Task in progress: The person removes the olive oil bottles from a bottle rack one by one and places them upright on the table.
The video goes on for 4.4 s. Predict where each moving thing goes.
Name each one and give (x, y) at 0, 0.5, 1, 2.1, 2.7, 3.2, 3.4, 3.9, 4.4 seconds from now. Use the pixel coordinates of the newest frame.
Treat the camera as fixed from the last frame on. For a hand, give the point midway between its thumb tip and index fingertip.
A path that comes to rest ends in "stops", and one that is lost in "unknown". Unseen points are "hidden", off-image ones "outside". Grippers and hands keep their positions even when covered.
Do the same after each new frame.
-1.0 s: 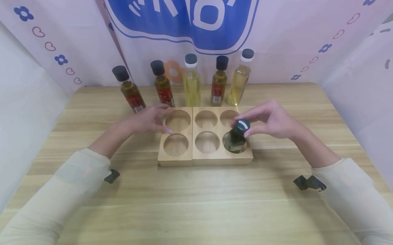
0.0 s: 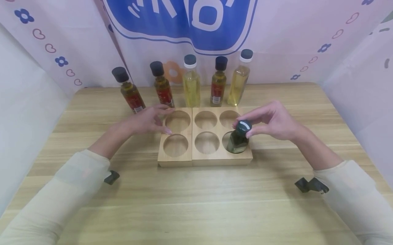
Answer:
small dark green olive oil bottle: (238, 137) (240, 134) (241, 130) (253, 111) (260, 98) (263, 94) stops
right hand: (236, 130) (237, 123) (239, 117) (257, 89) (265, 73) (267, 71) (268, 71) (266, 74) (266, 74)

